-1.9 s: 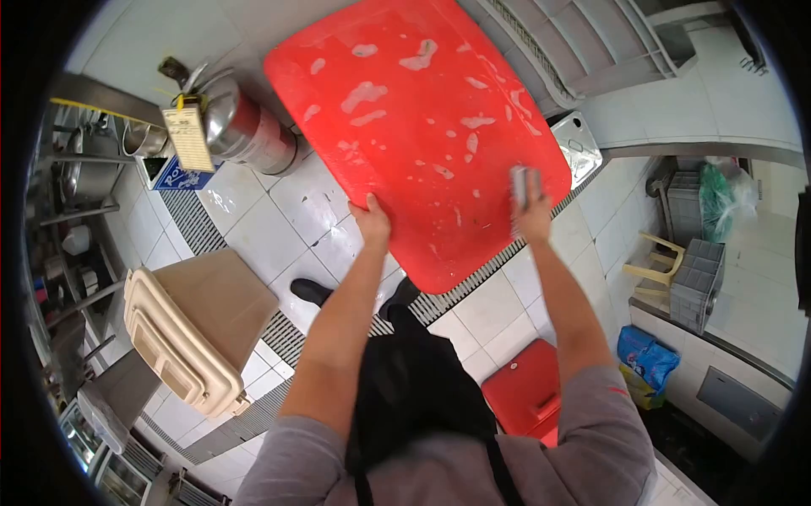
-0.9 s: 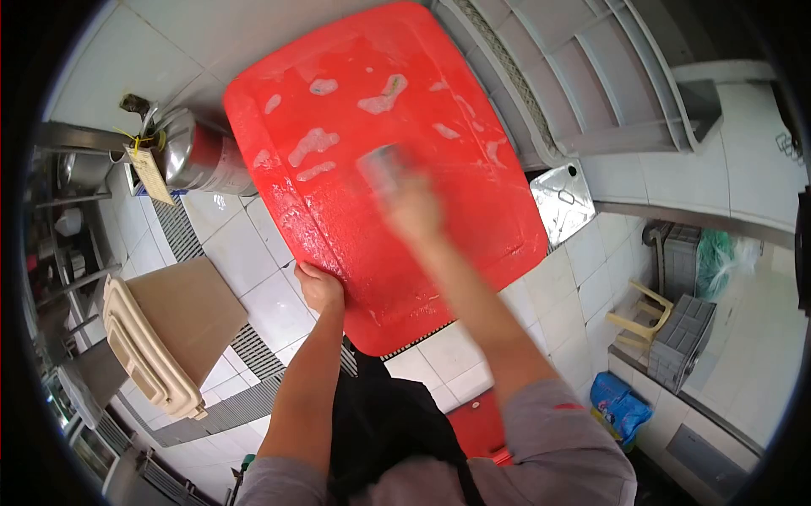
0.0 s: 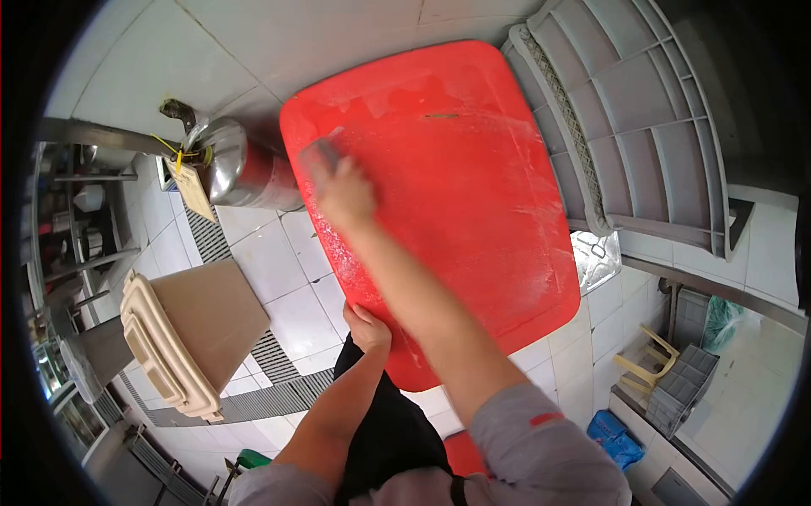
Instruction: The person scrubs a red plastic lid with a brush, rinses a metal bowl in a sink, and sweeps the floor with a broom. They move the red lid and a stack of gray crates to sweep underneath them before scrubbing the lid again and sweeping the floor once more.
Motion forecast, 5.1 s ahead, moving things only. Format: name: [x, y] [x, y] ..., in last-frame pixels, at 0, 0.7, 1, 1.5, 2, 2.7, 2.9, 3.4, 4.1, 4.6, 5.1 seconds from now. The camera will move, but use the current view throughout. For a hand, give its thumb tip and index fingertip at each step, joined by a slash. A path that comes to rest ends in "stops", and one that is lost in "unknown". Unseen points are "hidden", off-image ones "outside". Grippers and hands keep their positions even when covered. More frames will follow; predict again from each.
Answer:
gray scrub brush: [322, 162] [384, 75] [370, 68] [438, 54] [550, 191] [550, 240] [582, 292] [569, 304] [587, 311] [585, 305] [566, 313]
left hand: [356, 302]/[349, 296] [309, 186]/[307, 195] [305, 187]/[305, 198] [307, 187]/[304, 196] [309, 185]/[306, 195] [311, 187]/[306, 198] [313, 188]/[305, 199] [358, 281]/[338, 271] [392, 358]/[374, 351] [390, 361]/[374, 350] [382, 356]/[372, 343]
right hand: [328, 183]/[322, 150] [386, 90]/[383, 60] [367, 82]/[385, 65] [423, 72]/[435, 45] [541, 196]/[571, 182] [544, 240]/[575, 230] [568, 279]/[589, 275] [558, 310]/[578, 292] [555, 320]/[577, 304] [552, 318]/[576, 294] [539, 329]/[558, 303]

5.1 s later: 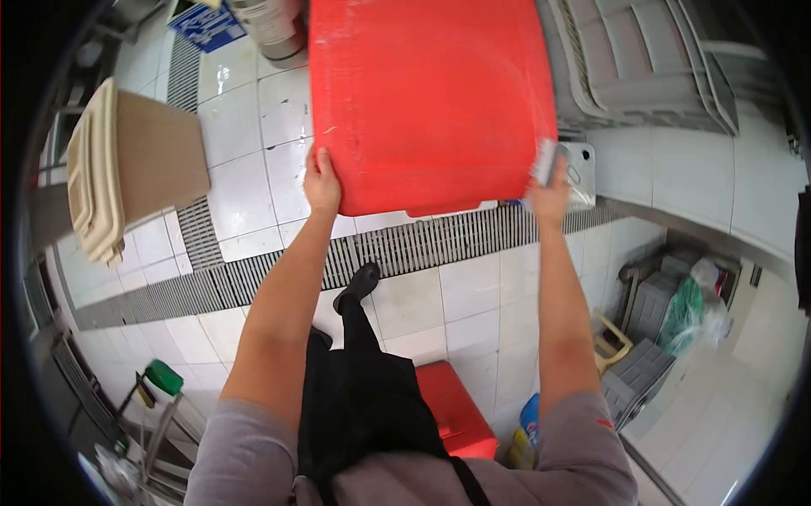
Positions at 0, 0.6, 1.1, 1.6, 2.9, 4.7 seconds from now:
gray scrub brush: [547, 164] [473, 145] [321, 7] [349, 5] outside [561, 177]
left hand: [322, 147]/[315, 142] [248, 177]/[253, 172] [192, 158]/[201, 159] [193, 136]/[202, 140] outside unknown
right hand: [515, 178]/[538, 152] [446, 161]/[476, 130] [300, 31]/[336, 1] [321, 13]/outside outside [553, 133]/[576, 162]

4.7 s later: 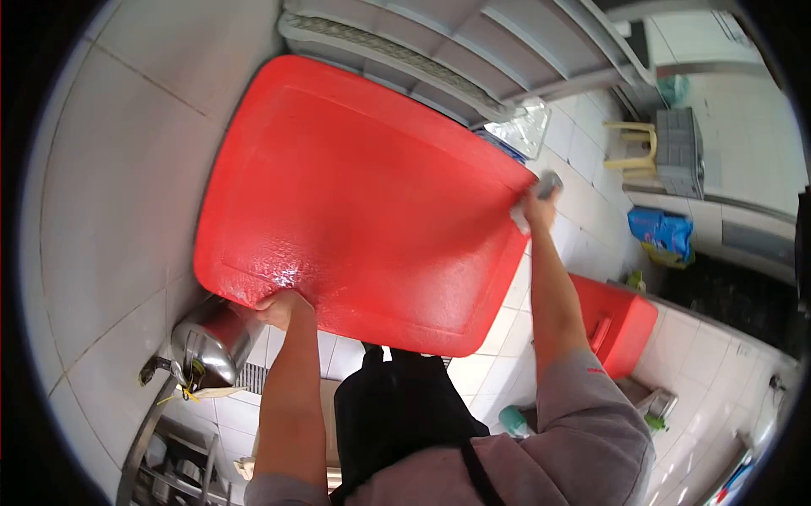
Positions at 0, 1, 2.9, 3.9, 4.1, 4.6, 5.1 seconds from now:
gray scrub brush: [544, 190] [479, 270] [479, 270] [479, 270] [481, 259] [505, 243] [434, 129]
deep metal bowl: hidden hidden [593, 426] [605, 398] [589, 378] [594, 336] [713, 260]
right hand: [513, 175]/[542, 168] [620, 399]/[624, 396] [593, 432]/[589, 428] [622, 395]/[623, 389] [610, 374]/[609, 369] [614, 321]/[615, 322] [711, 286]/[711, 289]

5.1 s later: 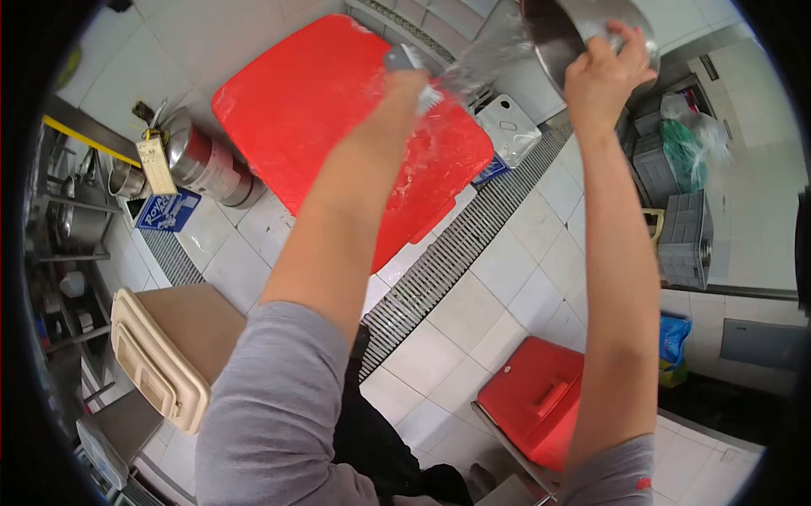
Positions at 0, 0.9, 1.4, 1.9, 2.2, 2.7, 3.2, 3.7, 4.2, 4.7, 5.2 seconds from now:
gray scrub brush: [407, 68] [236, 293] [226, 392] [305, 400] [500, 347] [412, 203] [412, 149] [347, 133] [287, 99] [243, 123] [251, 90]
deep metal bowl: [588, 40] outside outside outside hidden hidden hidden hidden hidden hidden hidden
left hand: [422, 70]/[408, 76] [268, 326]/[244, 316] [276, 434]/[238, 418] [370, 447]/[327, 434] [513, 407]/[496, 392] [353, 232]/[339, 220] [296, 193]/[291, 205] [288, 197]/[283, 206] [288, 206]/[281, 211] stops
right hand: [593, 54]/[592, 51] outside outside outside [589, 464]/[602, 449] [397, 223]/[424, 194] [398, 159]/[406, 128] [343, 135]/[340, 109] [283, 105]/[274, 86] [241, 122]/[218, 123] [248, 98]/[236, 90]

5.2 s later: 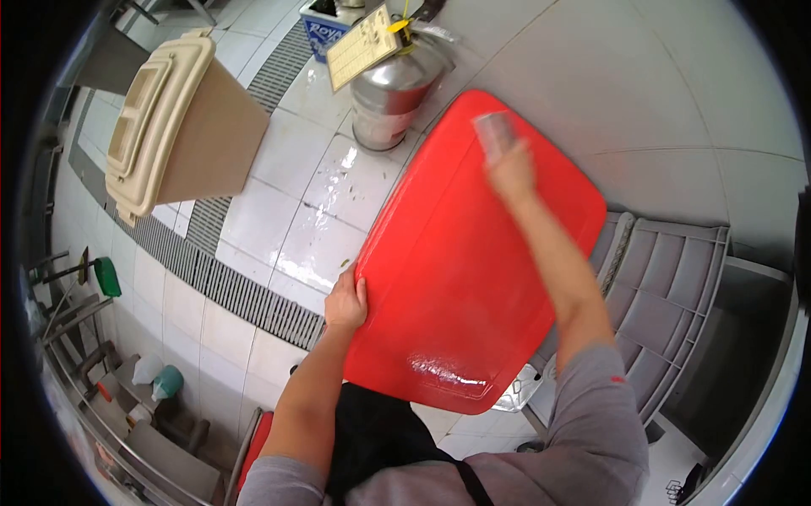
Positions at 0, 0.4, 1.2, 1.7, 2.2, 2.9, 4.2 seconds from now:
gray scrub brush: [497, 138] [495, 115] [594, 207] [554, 196] [438, 251] [490, 395] [425, 422]
left hand: [361, 276]/[353, 260] [362, 277]/[355, 260] [363, 277]/[355, 262] [364, 276]/[356, 262] [363, 276]/[356, 261] [352, 323]/[345, 301] [512, 371]/[523, 350]
right hand: [484, 159]/[493, 134] [498, 140]/[498, 107] [582, 196]/[603, 184] [534, 207]/[553, 183] [429, 274]/[447, 237] [469, 379]/[499, 378] [410, 400]/[421, 406]

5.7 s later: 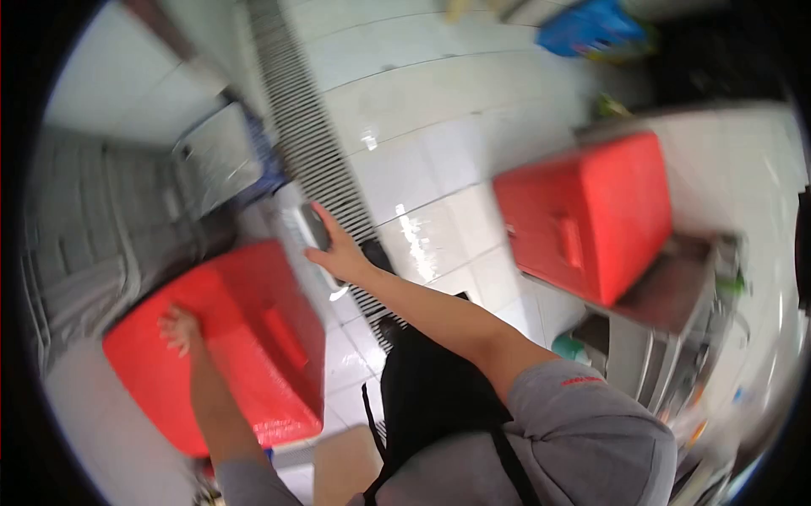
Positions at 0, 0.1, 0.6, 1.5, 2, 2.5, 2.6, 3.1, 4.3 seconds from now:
gray scrub brush: [310, 231] [443, 243] [686, 391] [674, 432] [674, 432] hidden hidden hidden hidden
deep metal bowl: hidden hidden [696, 360] [641, 323] [663, 339] [641, 321] [647, 319] [712, 330] [316, 351]
left hand: [174, 305]/[157, 318] [187, 301]/[167, 309] [350, 378]/[325, 365] [587, 356]/[580, 339] [514, 425]/[496, 422] [554, 392]/[546, 382] [604, 372]/[599, 362] [702, 347]/[696, 349] [168, 392]/[162, 378]
right hand: [313, 251]/[322, 201] [432, 254]/[451, 212] [670, 387]/[685, 386] [651, 332]/[651, 329] [668, 341]/[668, 339] [655, 324]/[656, 318] [656, 327]/[654, 323] [719, 350]/[719, 348] [388, 443]/[367, 382]

